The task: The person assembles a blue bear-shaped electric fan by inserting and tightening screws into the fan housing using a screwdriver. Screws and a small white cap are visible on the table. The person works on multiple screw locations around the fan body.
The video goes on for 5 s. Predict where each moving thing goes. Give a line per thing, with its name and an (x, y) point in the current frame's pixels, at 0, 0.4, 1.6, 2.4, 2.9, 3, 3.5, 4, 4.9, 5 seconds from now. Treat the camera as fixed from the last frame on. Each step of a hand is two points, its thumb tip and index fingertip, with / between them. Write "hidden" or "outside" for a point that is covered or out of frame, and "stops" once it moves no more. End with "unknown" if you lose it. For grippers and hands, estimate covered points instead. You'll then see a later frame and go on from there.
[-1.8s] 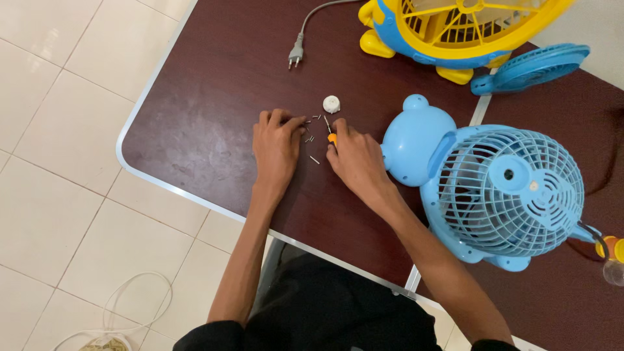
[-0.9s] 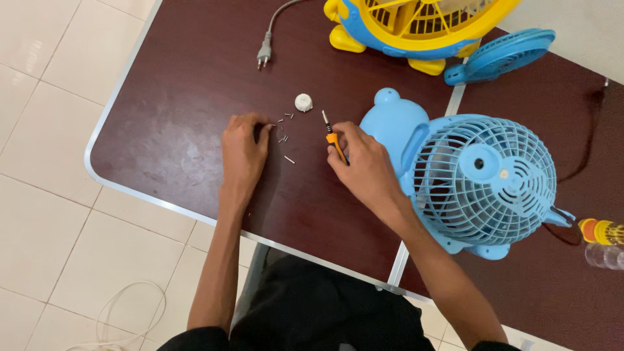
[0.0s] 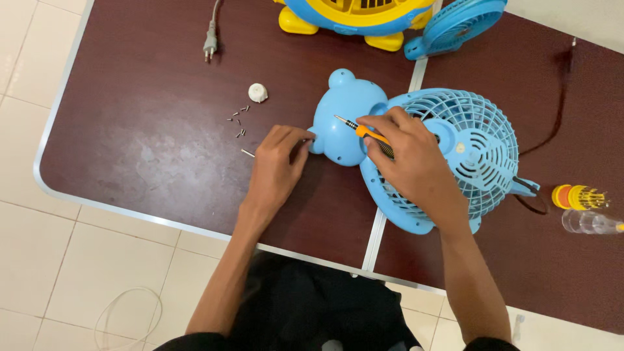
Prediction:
orange and black screwdriver: (365, 133) (363, 131) (355, 140) (347, 150) (331, 147) (331, 147) (329, 145) (326, 146) (314, 138) (314, 134)
right hand: (365, 140)/(360, 120) (362, 141)/(357, 119) (355, 149)/(349, 129) (350, 162)/(338, 143) (333, 154)/(324, 140) (334, 155)/(325, 141) (333, 153)/(323, 139) (330, 156)/(318, 141) (334, 151)/(327, 129) (314, 146)/(324, 127)

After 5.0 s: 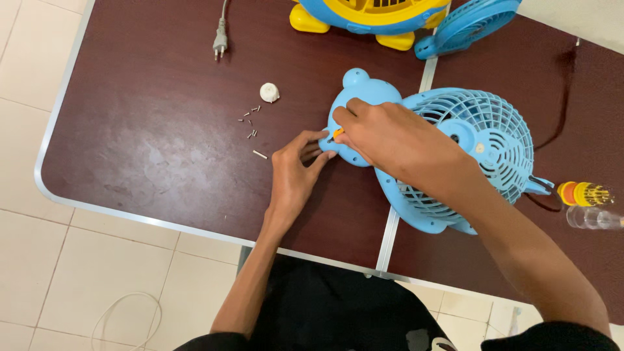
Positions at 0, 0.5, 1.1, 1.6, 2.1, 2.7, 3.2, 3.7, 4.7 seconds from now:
orange and black screwdriver: (338, 134) (345, 133) (340, 138) (354, 135) (357, 130) (357, 131) (361, 131) (360, 127) (351, 130)
left hand: (332, 152)/(328, 133) (334, 153)/(329, 131) (345, 143)/(337, 128) (342, 147)/(340, 125) (339, 143)/(341, 121) (340, 144)/(343, 119) (340, 148)/(338, 125) (339, 144)/(341, 122) (338, 155)/(325, 127)
right hand: (339, 145)/(349, 126) (337, 149)/(353, 124) (340, 136)/(350, 110) (350, 151)/(359, 128) (352, 148)/(351, 117) (350, 148)/(368, 127) (342, 146)/(366, 127) (348, 143)/(361, 125) (344, 144)/(354, 116)

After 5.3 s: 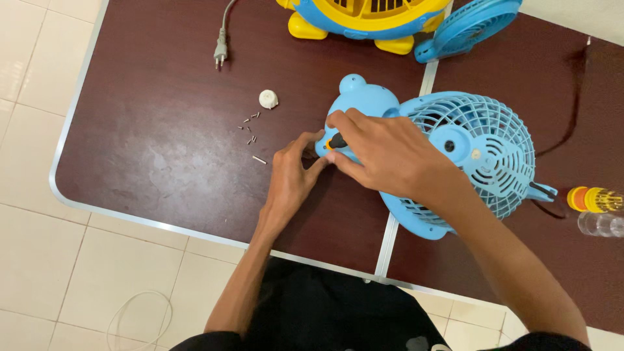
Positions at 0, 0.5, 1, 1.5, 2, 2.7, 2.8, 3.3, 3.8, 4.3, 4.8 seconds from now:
orange and black screwdriver: (335, 142) (342, 143) (342, 144) (340, 146) (329, 160) (339, 147) (339, 146) (340, 142) (336, 150) (343, 139) (342, 146)
left hand: (330, 157)/(322, 134) (329, 158)/(323, 135) (333, 157)/(324, 137) (334, 159)/(323, 135) (329, 160)/(321, 145) (330, 155)/(325, 132) (334, 153)/(329, 135) (332, 153)/(329, 140) (317, 147)/(316, 136) (331, 162)/(324, 140) (330, 163)/(324, 141)
right hand: (331, 158)/(338, 127) (335, 161)/(358, 132) (330, 149)/(354, 134) (338, 164)/(348, 139) (334, 168)/(331, 143) (328, 158)/(339, 136) (331, 159)/(340, 131) (336, 159)/(327, 131) (335, 168)/(325, 145) (335, 156)/(340, 134) (332, 162)/(326, 132)

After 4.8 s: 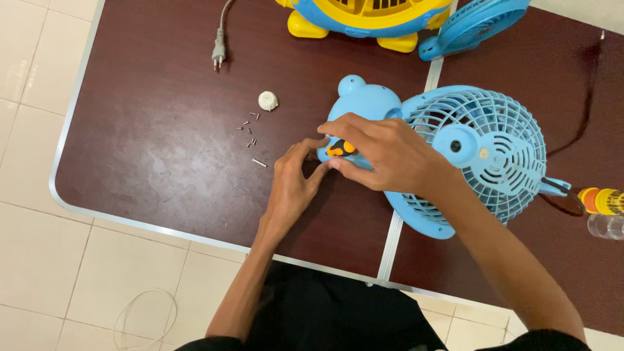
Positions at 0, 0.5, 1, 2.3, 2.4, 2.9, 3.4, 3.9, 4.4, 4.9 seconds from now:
left hand: (330, 164)/(324, 141) (332, 164)/(326, 149) (330, 164)/(321, 146) (332, 165)/(327, 149) (332, 164)/(327, 148) (333, 161)/(327, 145) (334, 163)/(328, 147) (334, 165)/(328, 148) (335, 165)/(329, 144) (333, 163)/(313, 129)
right hand: (331, 164)/(326, 134) (334, 169)/(331, 146) (331, 165)/(326, 148) (340, 166)/(343, 147) (333, 165)/(348, 144) (332, 160)/(329, 128) (354, 159)/(347, 146) (339, 160)/(349, 141) (338, 154)/(350, 128) (339, 159)/(352, 142)

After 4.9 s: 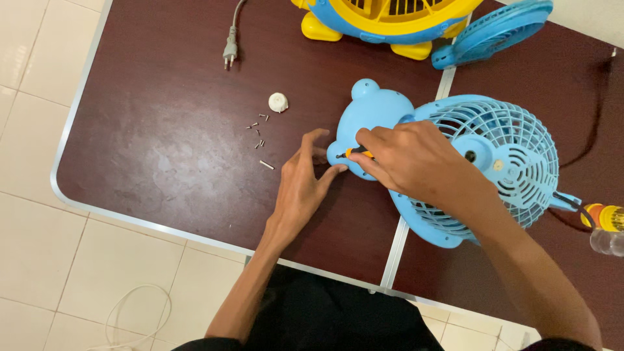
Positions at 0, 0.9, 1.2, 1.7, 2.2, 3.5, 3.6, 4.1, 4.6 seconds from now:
orange and black screwdriver: (358, 152) (354, 153) (356, 150) (350, 152) (352, 152) (351, 144) (356, 142) (393, 92) (404, 72)
small metal screw: hidden (258, 132) (258, 132) (258, 132) (258, 132) (259, 130) (259, 133) (310, 122) (365, 73)
left hand: (343, 166)/(324, 131) (345, 170)/(332, 141) (345, 169)/(330, 140) (344, 170)/(331, 143) (345, 169)/(331, 139) (257, 139)/(253, 136) (256, 139)/(254, 138) (306, 126)/(304, 117) (354, 85)/(363, 73)
right hand: (351, 163)/(365, 146) (350, 163)/(369, 148) (347, 158)/(370, 139) (346, 168)/(356, 148) (353, 168)/(358, 140) (347, 155)/(359, 138) (350, 151)/(369, 134) (395, 102)/(411, 82) (404, 82)/(417, 62)

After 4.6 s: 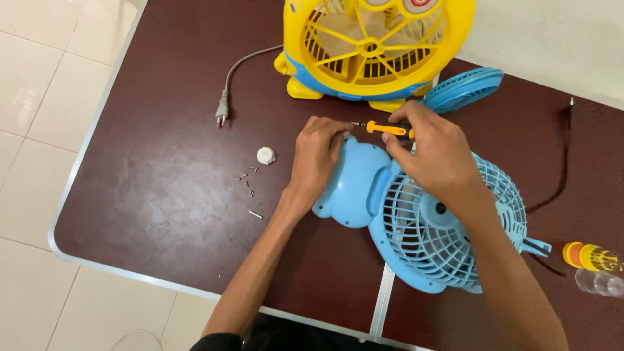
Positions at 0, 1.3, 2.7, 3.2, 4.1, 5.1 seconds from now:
orange and black screwdriver: (384, 129) (384, 133) (376, 131) (375, 129) (375, 131) (365, 125)
right hand: (384, 137)/(395, 120) (382, 139)/(390, 124) (374, 139)/(378, 122) (375, 138)/(378, 120) (374, 139)/(376, 123) (363, 127)/(373, 113)

